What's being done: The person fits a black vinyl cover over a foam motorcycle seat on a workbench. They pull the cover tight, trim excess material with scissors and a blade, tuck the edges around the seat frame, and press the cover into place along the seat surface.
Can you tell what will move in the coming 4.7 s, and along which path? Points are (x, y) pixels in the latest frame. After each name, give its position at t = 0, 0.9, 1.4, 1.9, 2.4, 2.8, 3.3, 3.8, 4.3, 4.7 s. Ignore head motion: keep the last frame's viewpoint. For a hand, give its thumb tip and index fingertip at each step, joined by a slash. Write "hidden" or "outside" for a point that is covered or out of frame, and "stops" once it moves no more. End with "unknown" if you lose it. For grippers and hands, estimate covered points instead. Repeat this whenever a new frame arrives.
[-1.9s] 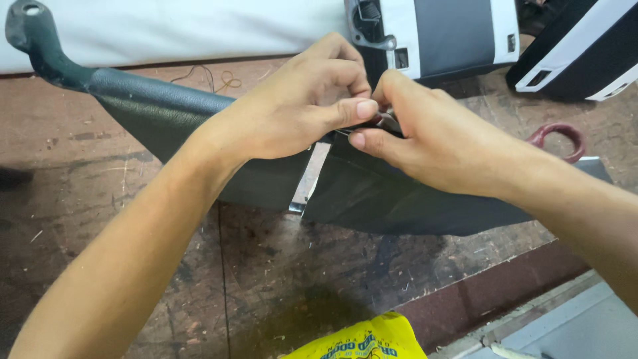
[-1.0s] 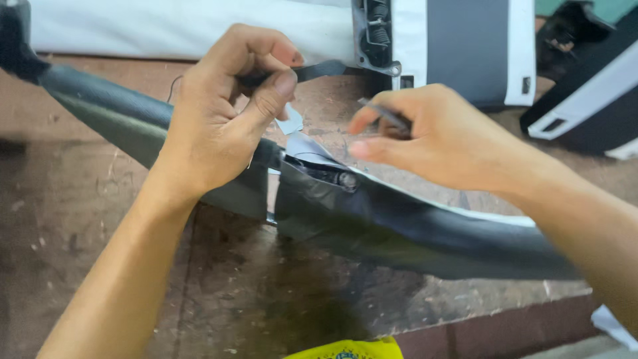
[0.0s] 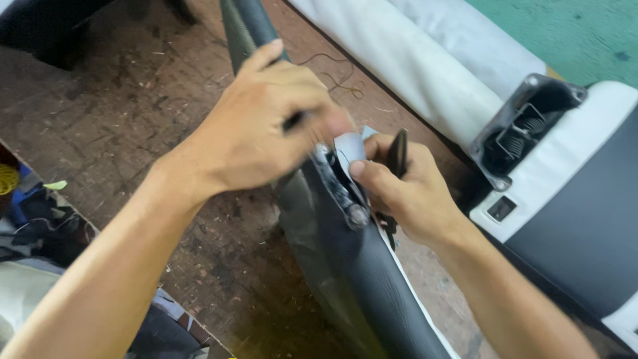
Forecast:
black and white vinyl seat with metal frame: (329, 204) (303, 235) (308, 240) (320, 241) (320, 235) (312, 231) (310, 248) (307, 227) (281, 247) (304, 224)
red-handled scissors: (395, 184) (419, 201) (400, 193) (389, 163) (398, 165) (421, 169) (402, 271) (365, 250) (374, 269) (395, 244)
thin vinyl strip: (294, 122) hidden hidden hidden hidden hidden hidden hidden (261, 168) hidden
grey-backed vinyl offcut: (349, 152) (317, 184) (298, 185) (291, 172) (292, 164) (289, 124) (233, 93) (172, 134) (143, 228) (143, 228)
left hand: (337, 124)/(335, 127) (315, 172)/(315, 169) (296, 173)/(303, 170) (295, 162)/(302, 158) (297, 153)/(302, 148) (275, 115)/(287, 97) (203, 88)/(194, 81) (147, 130)/(143, 118) (263, 252)/(256, 219) (276, 217)/(266, 200)
right hand: (357, 169)/(357, 176) (360, 190)/(367, 175) (323, 207)/(339, 187) (318, 187)/(318, 171) (321, 183)/(318, 166) (390, 154)/(390, 144) (356, 253)/(344, 234) (348, 200)/(331, 194) (371, 274)/(370, 252) (383, 233)/(378, 232)

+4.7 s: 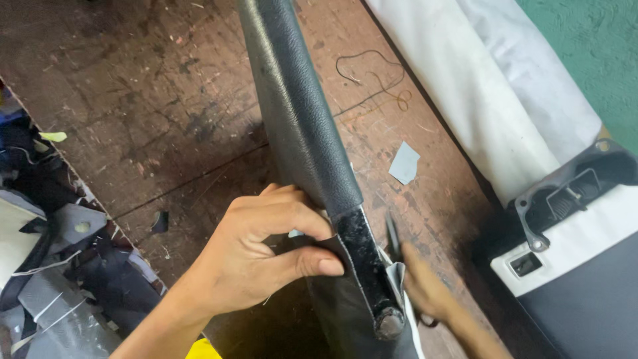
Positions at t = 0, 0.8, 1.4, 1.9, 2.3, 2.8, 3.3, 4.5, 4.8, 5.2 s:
black and white vinyl seat with metal frame: (359, 279) (355, 272) (345, 284) (351, 275) (344, 264) (386, 274) (392, 274) (388, 270) (388, 272) (382, 264)
red-handled scissors: (407, 274) (500, 210) (548, 215) (538, 239) (546, 254) outside outside outside outside outside
left hand: (335, 271)/(324, 245) (364, 210)/(352, 191) (370, 234)/(366, 212) (399, 218)/(390, 204) (399, 215)/(388, 198) (441, 226)/(430, 206) (438, 236)/(439, 218) (435, 244)/(437, 230) (436, 243)/(435, 228) (440, 243)/(439, 228)
right hand: (398, 260)/(392, 257) (471, 218)/(468, 191) (501, 228)/(493, 202) (537, 253)/(490, 205) (482, 270)/(502, 246) outside outside outside outside outside

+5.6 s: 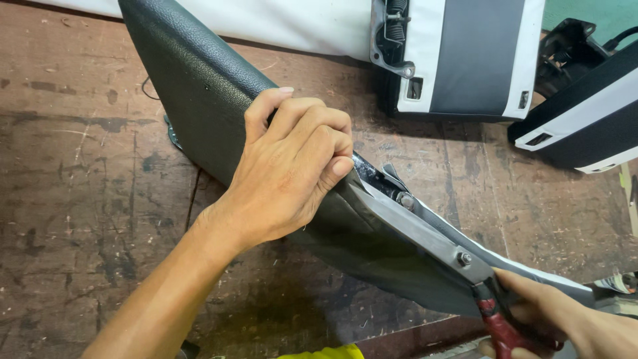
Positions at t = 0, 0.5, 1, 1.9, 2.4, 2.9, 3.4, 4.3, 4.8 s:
black and white vinyl seat with metal frame: (339, 209) (345, 217) (346, 213) (346, 214) (342, 214) (340, 214) (340, 213) (345, 202) (352, 189)
red-handled scissors: (462, 259) (455, 255) (450, 256) (440, 250) (430, 243) (429, 246) (432, 244) (462, 197) (454, 223)
left hand: (351, 159)/(345, 152) (339, 197)/(342, 161) (340, 190)/(346, 152) (339, 191)/(343, 144) (334, 192)/(333, 144) (334, 192)/(332, 141) (326, 188)/(328, 134) (319, 186)/(305, 178) (311, 171)/(302, 174)
right hand: (510, 331)/(507, 275) (495, 336)/(493, 270) (495, 336)/(489, 268) (485, 339)/(479, 265) (462, 330)/(457, 254) (452, 329)/(439, 261) (445, 322)/(429, 261) (461, 225)/(462, 216) (410, 194)/(399, 185)

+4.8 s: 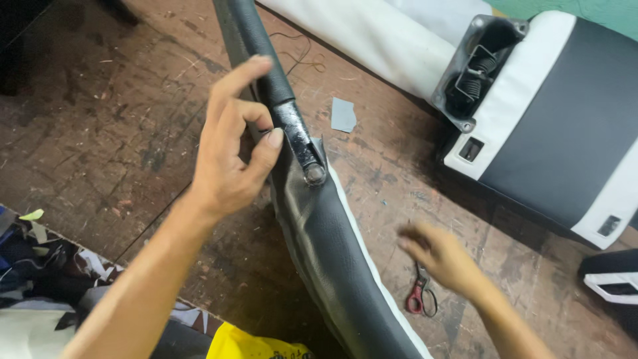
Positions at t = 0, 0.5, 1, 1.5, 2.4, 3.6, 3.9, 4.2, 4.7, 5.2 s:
black and white vinyl seat with metal frame: (302, 170) (302, 173) (330, 179) (334, 176) (332, 183) (328, 187) (327, 186) (319, 176) (307, 166) (288, 171)
left hand: (274, 134)/(261, 129) (294, 187)/(258, 137) (315, 192)/(335, 186) (326, 202)/(321, 181) (324, 205)/(316, 189) (323, 168)/(311, 138) (323, 149)/(309, 132) (299, 103)/(284, 93) (277, 89)/(268, 86) (217, 136)/(256, 123)
right hand: (405, 247)/(402, 236) (332, 174)/(323, 143) (367, 168)/(374, 159) (370, 169)/(369, 176) (368, 181)/(351, 191) (346, 146)/(326, 154) (335, 141)/(323, 158) (313, 135)/(304, 145) (314, 103)/(306, 128) (305, 87)/(289, 119)

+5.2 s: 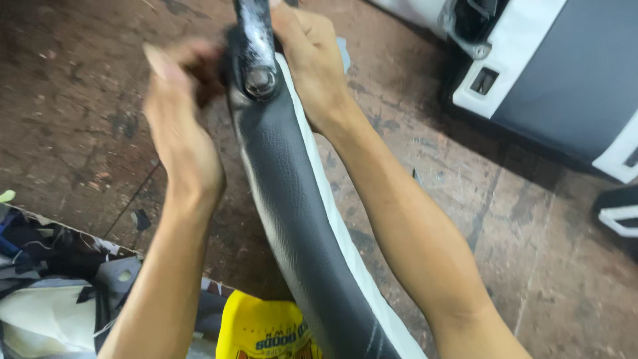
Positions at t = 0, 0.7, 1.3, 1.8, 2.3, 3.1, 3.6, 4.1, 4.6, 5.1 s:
black and white vinyl seat with metal frame: (269, 120) (224, 155) (219, 141) (219, 170) (190, 199) (185, 184) (191, 153) (206, 142) (188, 137) (175, 211)
left hand: (161, 73)/(216, 57) (233, 109)/(189, 61) (193, 64)/(184, 75) (182, 52)/(124, 11) (114, 81)/(117, 78) (92, 152)/(46, 116) (94, 139)/(102, 139) (107, 129)/(104, 121) (44, 139)/(25, 122) (90, 307)/(69, 285)
right hand: (276, 4)/(261, 51) outside/(202, 4) outside/(180, 9) (184, 25)/(171, 35) (102, 46)/(115, 53) (106, 108)/(117, 98) (277, 71)/(280, 88) (269, 20)/(266, 51) outside (79, 8)/(118, 10)

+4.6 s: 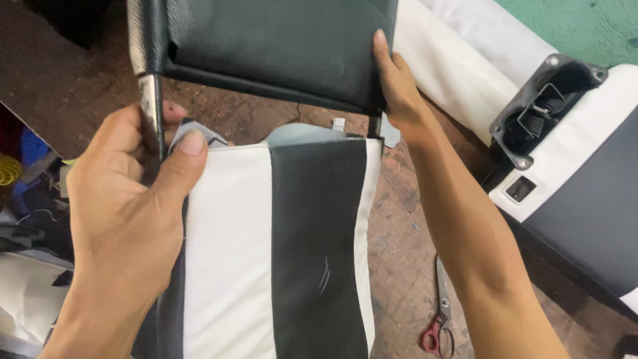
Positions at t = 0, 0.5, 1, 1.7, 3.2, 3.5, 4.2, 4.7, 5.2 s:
black and white vinyl seat with metal frame: (269, 165) (238, 224) (222, 272) (258, 261) hidden (270, 284) (257, 255) (299, 222) (357, 160)
tan rubber band: (369, 77) (369, 77) (369, 77) (354, 74) hidden (444, 335) (493, 225) stops
left hand: (203, 137)/(189, 120) (166, 285)/(147, 260) (249, 330)/(257, 292) (287, 312)/(293, 318) unknown
right hand: (378, 29)/(370, 51) (232, 50)/(245, 56) (178, 152)/(193, 150) (329, 71)/(328, 70) (593, 83)/(575, 91) outside outside (397, 242)/(391, 234) (421, 128)/(413, 117)

